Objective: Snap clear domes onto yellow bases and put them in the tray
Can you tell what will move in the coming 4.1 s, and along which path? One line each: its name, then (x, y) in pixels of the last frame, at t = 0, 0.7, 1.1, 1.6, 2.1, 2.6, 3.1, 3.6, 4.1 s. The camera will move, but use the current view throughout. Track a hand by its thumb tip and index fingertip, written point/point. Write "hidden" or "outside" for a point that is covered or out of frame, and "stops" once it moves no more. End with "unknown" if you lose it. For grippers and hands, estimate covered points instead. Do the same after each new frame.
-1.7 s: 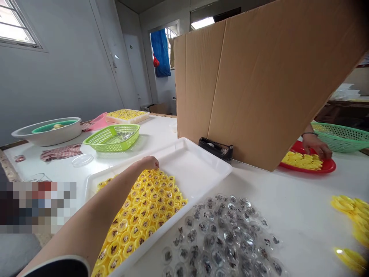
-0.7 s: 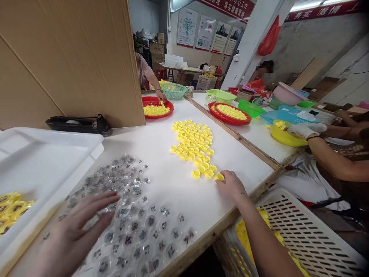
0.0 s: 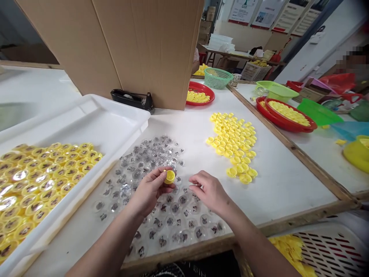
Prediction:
yellow round base: (170, 176) (175, 181) (172, 182) (176, 181) (179, 184) (181, 188) (181, 187) (180, 186) (182, 189)
clear printed dome: hidden (181, 177) (174, 180) (181, 180) (184, 182) (187, 187) (187, 186) (186, 185) (188, 189)
left hand: (170, 173)/(172, 170) (175, 177)/(177, 174) (174, 177)/(177, 176) (175, 182)/(177, 173) (178, 186)/(180, 177) (181, 193)/(182, 181) (184, 195)/(183, 182) (183, 194)/(182, 181) (184, 194)/(185, 181)
right hand: (191, 186)/(189, 183) (184, 179)/(179, 177) (181, 188)/(169, 178) (182, 185)/(178, 174) (185, 188)/(182, 175) (189, 192)/(183, 182) (189, 191)/(184, 183) (188, 191)/(185, 181) (191, 194)/(186, 187)

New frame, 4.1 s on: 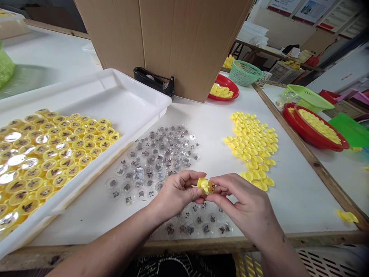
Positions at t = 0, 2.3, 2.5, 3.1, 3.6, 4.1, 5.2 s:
yellow round base: (204, 185) (62, 110) hidden hidden hidden hidden hidden
clear printed dome: (211, 187) (60, 108) hidden hidden hidden hidden hidden
yellow round base: (260, 185) hidden hidden (276, 189) (223, 190) (198, 177) (202, 184)
left hand: (208, 192)/(207, 178) (70, 106)/(67, 106) (72, 107)/(67, 106) unknown

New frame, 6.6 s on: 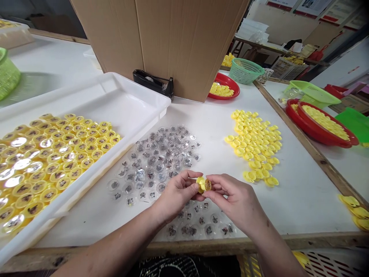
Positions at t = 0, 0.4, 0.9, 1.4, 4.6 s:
yellow round base: (271, 182) (271, 182) (271, 182) (271, 182) (248, 193)
left hand: (205, 184)/(203, 177) (206, 186)/(204, 179) (206, 195)/(205, 180) (206, 190)/(206, 180) (181, 180)/(180, 170)
right hand: (209, 189)/(204, 180) (208, 190)/(206, 182) (210, 188)/(202, 185) (207, 191)/(206, 184) (248, 196)/(247, 190)

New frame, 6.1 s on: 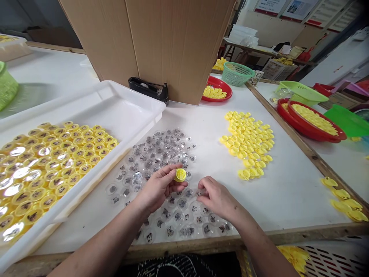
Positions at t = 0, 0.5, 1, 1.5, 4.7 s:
yellow round base: (180, 175) (188, 182) (187, 183) (189, 181) (67, 124)
clear printed dome: (199, 192) (193, 182) (192, 183) (195, 181) (66, 122)
left hand: (177, 171)/(182, 166) (184, 176)/(190, 172) (189, 184)/(188, 176) (189, 186)/(191, 173) (72, 122)/(72, 119)
right hand: (202, 197)/(201, 193) (198, 183)/(194, 178) (192, 189)/(187, 179) (192, 188)/(190, 179) unknown

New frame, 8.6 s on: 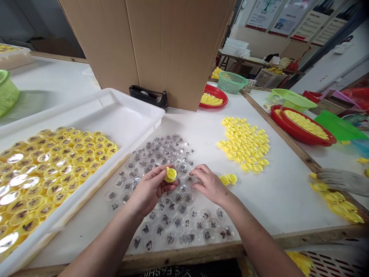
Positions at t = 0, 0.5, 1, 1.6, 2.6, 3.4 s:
yellow round base: (171, 175) (170, 175) (177, 181) (178, 180) (177, 182) (180, 181)
clear printed dome: hidden (191, 179) (181, 178) stops
left hand: (169, 170)/(172, 167) (169, 171)/(173, 167) (178, 178)/(179, 175) (181, 183)/(181, 175) (184, 188)/(183, 176) (181, 188)/(182, 180)
right hand: (193, 184)/(189, 179) (195, 176)/(194, 177) (183, 175)/(181, 175) (186, 185)/(178, 177) (186, 187)/(180, 181) (183, 185)/(185, 184)

